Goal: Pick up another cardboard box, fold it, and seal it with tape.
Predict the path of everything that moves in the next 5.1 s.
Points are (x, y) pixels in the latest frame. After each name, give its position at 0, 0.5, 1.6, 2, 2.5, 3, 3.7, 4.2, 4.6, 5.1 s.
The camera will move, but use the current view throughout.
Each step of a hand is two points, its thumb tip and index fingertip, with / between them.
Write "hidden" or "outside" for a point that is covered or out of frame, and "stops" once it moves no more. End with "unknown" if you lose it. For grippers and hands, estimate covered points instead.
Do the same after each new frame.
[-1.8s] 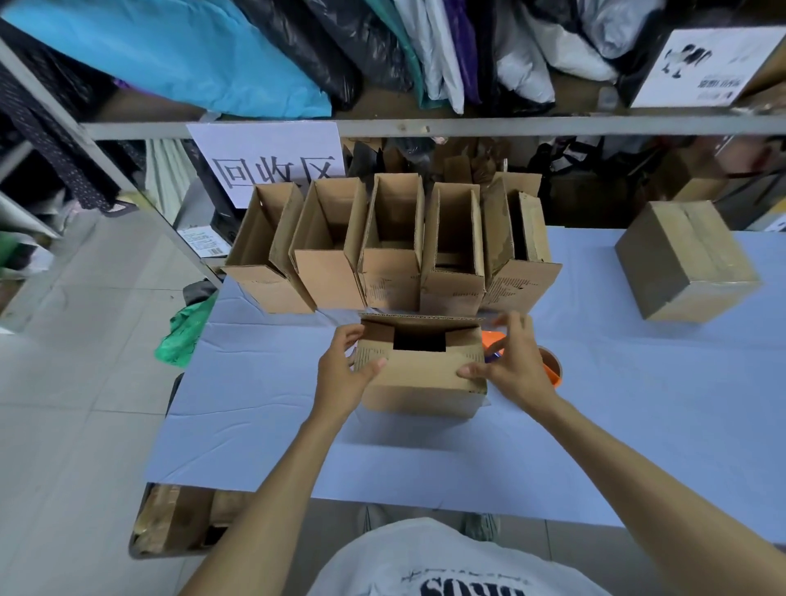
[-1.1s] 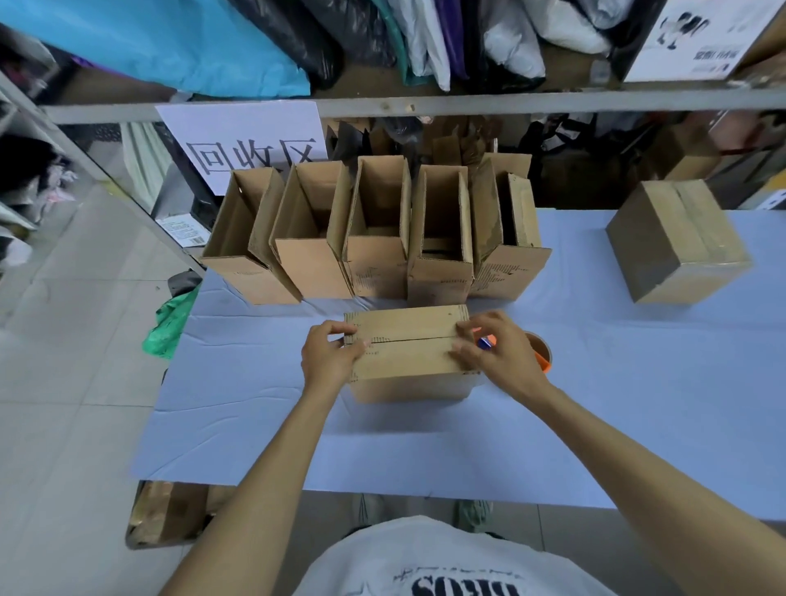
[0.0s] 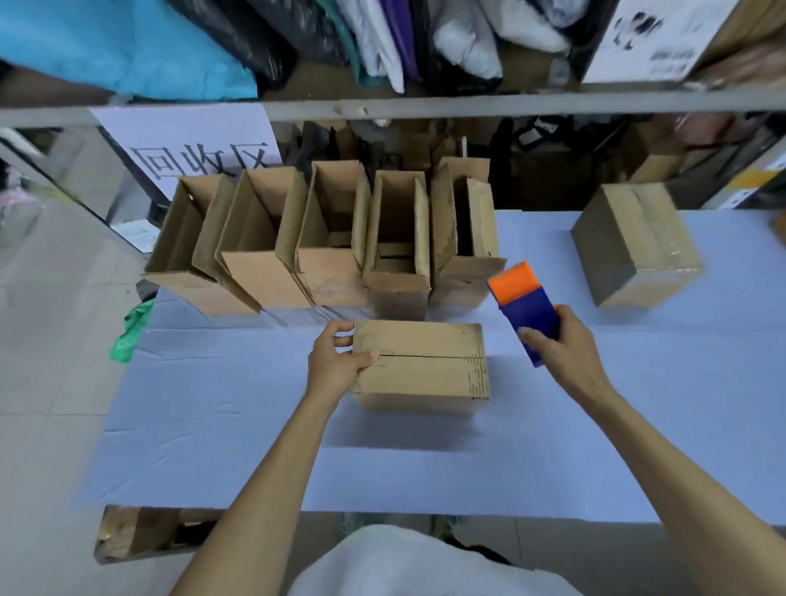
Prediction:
small brown cardboard box: (420, 365) (438, 371) (440, 377) stops
orange and blue tape dispenser: (528, 313) (476, 322) (458, 339) (463, 332) (438, 337) (431, 344) (446, 352) (445, 350) stops
left hand: (375, 351)/(358, 327) (393, 358)/(376, 330) (409, 333)/(417, 329) (403, 333)/(416, 326) (393, 324)/(394, 326) (383, 331)/(384, 332) (342, 358)/(348, 361) (350, 362)/(355, 360) (363, 365)/(366, 362) (369, 366)/(359, 355)
right hand: (523, 331)/(536, 321) (471, 362)/(474, 311) (463, 373)/(451, 314) (466, 367)/(456, 313) (447, 370)/(440, 317) (428, 370)/(431, 320) (442, 378)/(449, 330) (440, 373)/(447, 324) (439, 372)/(446, 324) (434, 369)/(445, 322)

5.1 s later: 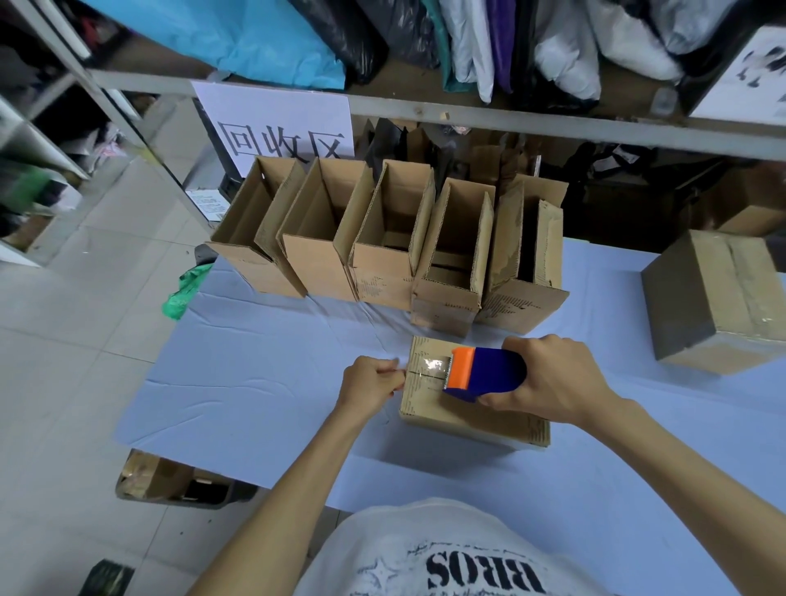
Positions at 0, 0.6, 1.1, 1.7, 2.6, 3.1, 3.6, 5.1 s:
small brown cardboard box: (474, 397) (473, 397) (439, 381) (438, 384) (406, 381) (404, 379) (407, 378) (409, 375)
orange and blue tape dispenser: (486, 374) (482, 375) (441, 353) (467, 363) (478, 384) (482, 380) (512, 387) (557, 397)
left hand: (404, 374)/(395, 360) (428, 368)/(414, 383) (389, 347)/(377, 365) (387, 347)/(379, 356) (361, 350)/(348, 329) (424, 370)/(430, 355) stops
right hand: (473, 394)/(492, 347) (469, 394)/(489, 350) (422, 369)/(443, 330) (467, 387)/(473, 341) (458, 403)/(484, 359) (463, 405)/(481, 353) (495, 406)/(514, 369) (559, 421)/(554, 389)

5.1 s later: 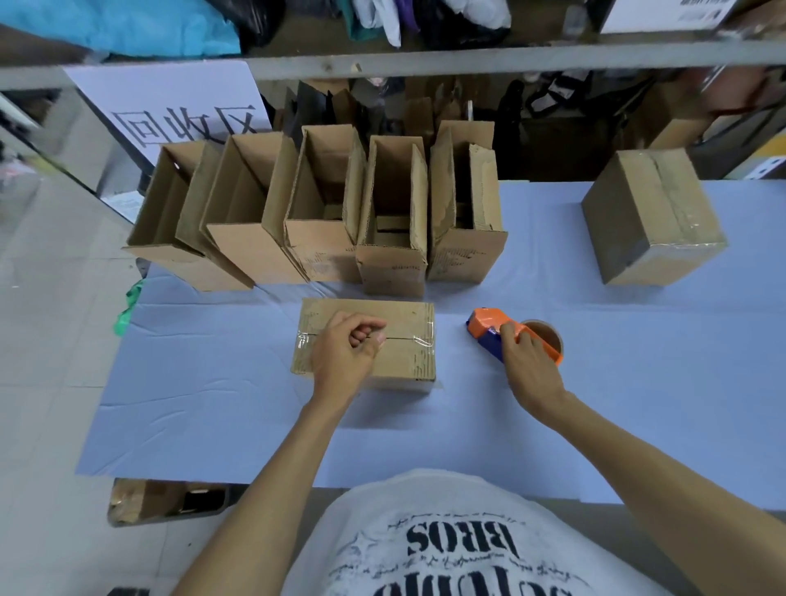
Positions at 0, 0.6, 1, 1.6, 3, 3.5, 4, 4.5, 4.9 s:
small brown cardboard box: (366, 344) (364, 345) (364, 347) (368, 350) (402, 372) (385, 379) (366, 383) (354, 385) (354, 385)
orange and blue tape dispenser: (513, 337) (515, 342) (515, 342) (515, 342) (515, 342) (517, 343) (513, 337) (469, 308) (450, 338)
left hand: (381, 333)/(385, 323) (383, 332)/(386, 324) (377, 326)/(377, 321) (330, 342)/(300, 331) (441, 372)/(382, 303) (437, 375)/(389, 301) (417, 381)/(365, 307) (413, 343)/(432, 305) (413, 356)/(424, 347)
right hand: (520, 359)/(512, 330) (413, 325)/(432, 360) (418, 315)/(441, 347) (408, 330)/(436, 344) (431, 346)/(436, 328) (470, 341)/(477, 320) (512, 362)/(527, 343) (494, 337)/(483, 313) (465, 358)/(464, 337)

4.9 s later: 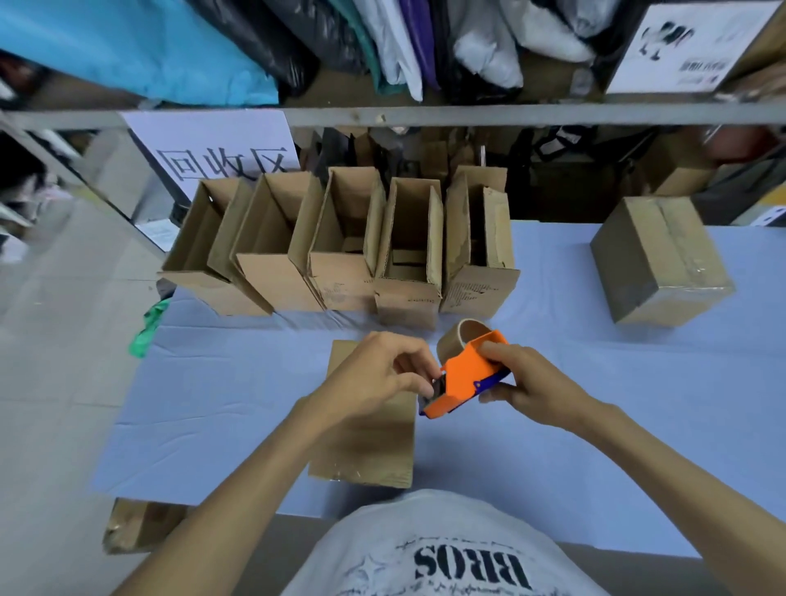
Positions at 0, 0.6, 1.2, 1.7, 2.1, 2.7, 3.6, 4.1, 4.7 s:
small brown cardboard box: (365, 413) (365, 413) (365, 413) (365, 413) (365, 413) (365, 413) (375, 408) (374, 411) (395, 405)
orange and blue tape dispenser: (465, 370) (468, 375) (472, 350) (461, 340) (515, 335) (526, 337) (524, 339) stops
left hand: (429, 387)/(440, 378) (415, 364)/(427, 358) (417, 343)/(420, 341) (405, 348)/(414, 347) (385, 338)/(380, 342) (401, 340)/(395, 342) (403, 340)/(399, 337) (401, 342)/(379, 312) (422, 357)/(391, 328)
right hand: (478, 391)/(478, 370) (490, 391)/(482, 355) (467, 385)/(479, 330) (453, 372)/(463, 322) (509, 364)/(524, 332) (519, 363)/(533, 331) (513, 362)/(528, 330) (510, 366)/(526, 332) (508, 362)/(513, 314)

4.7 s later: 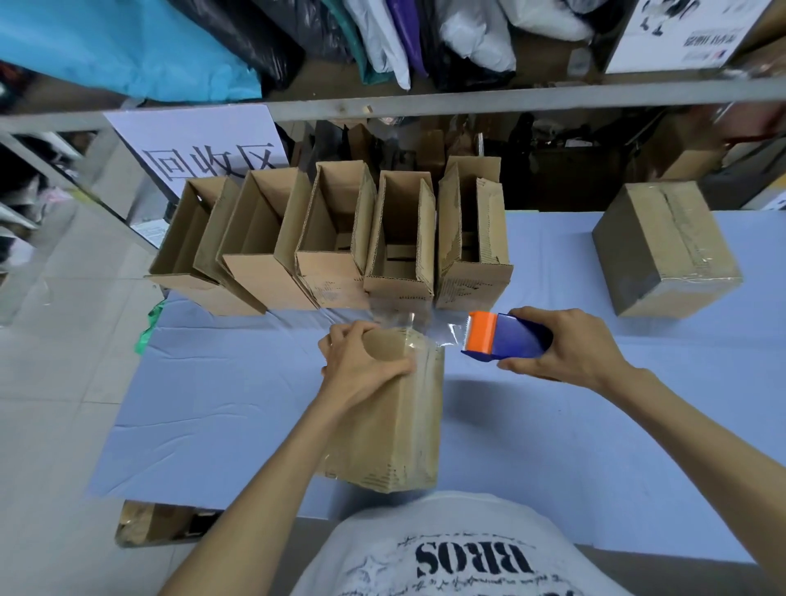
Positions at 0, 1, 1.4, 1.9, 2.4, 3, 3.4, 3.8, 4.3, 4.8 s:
small brown cardboard box: (384, 408) (355, 404) (354, 403) (356, 398) (358, 403) (352, 401) (364, 403) (406, 394) stops
orange and blue tape dispenser: (510, 338) (431, 333) (481, 346) (449, 337) (488, 346) (496, 360) (498, 371) stops
left hand: (412, 358)/(381, 328) (422, 384)/(375, 329) (406, 375)/(369, 329) (408, 367)/(345, 325) (408, 377)/(347, 329) (402, 360)/(338, 328) (381, 338)/(354, 328) (390, 323)/(369, 315) (385, 345)/(375, 326) (384, 334)/(375, 335)
right hand: (500, 362)/(506, 312) (417, 351)/(429, 304) (471, 371)/(476, 327) (438, 350)/(438, 312) (478, 363)/(488, 330) (508, 387)/(502, 355) (430, 344)/(441, 335) (437, 317)/(454, 305) (440, 334)/(445, 328) (443, 338)/(449, 331)

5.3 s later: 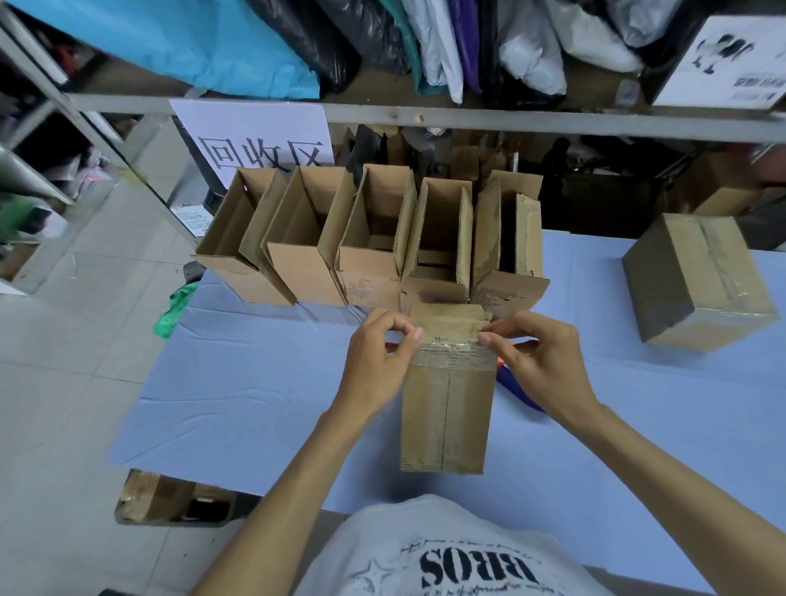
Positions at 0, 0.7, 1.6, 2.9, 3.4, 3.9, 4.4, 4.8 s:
small brown cardboard box: (447, 390) (448, 391) (454, 389) (448, 390) (446, 376) (438, 387) (443, 419) (423, 402)
left hand: (419, 329)/(417, 337) (415, 337)/(408, 302) (412, 322)/(421, 305) (443, 315)/(444, 312) (436, 320)/(426, 305) (429, 368)/(421, 316) (435, 335)/(412, 315) (471, 393)/(421, 330)
right hand: (481, 334)/(487, 338) (479, 336)/(482, 307) (476, 322)/(478, 326) (463, 331)/(471, 320) (493, 322)/(491, 311) (504, 326)/(497, 331) (438, 393)/(445, 367) (449, 373)/(458, 376)

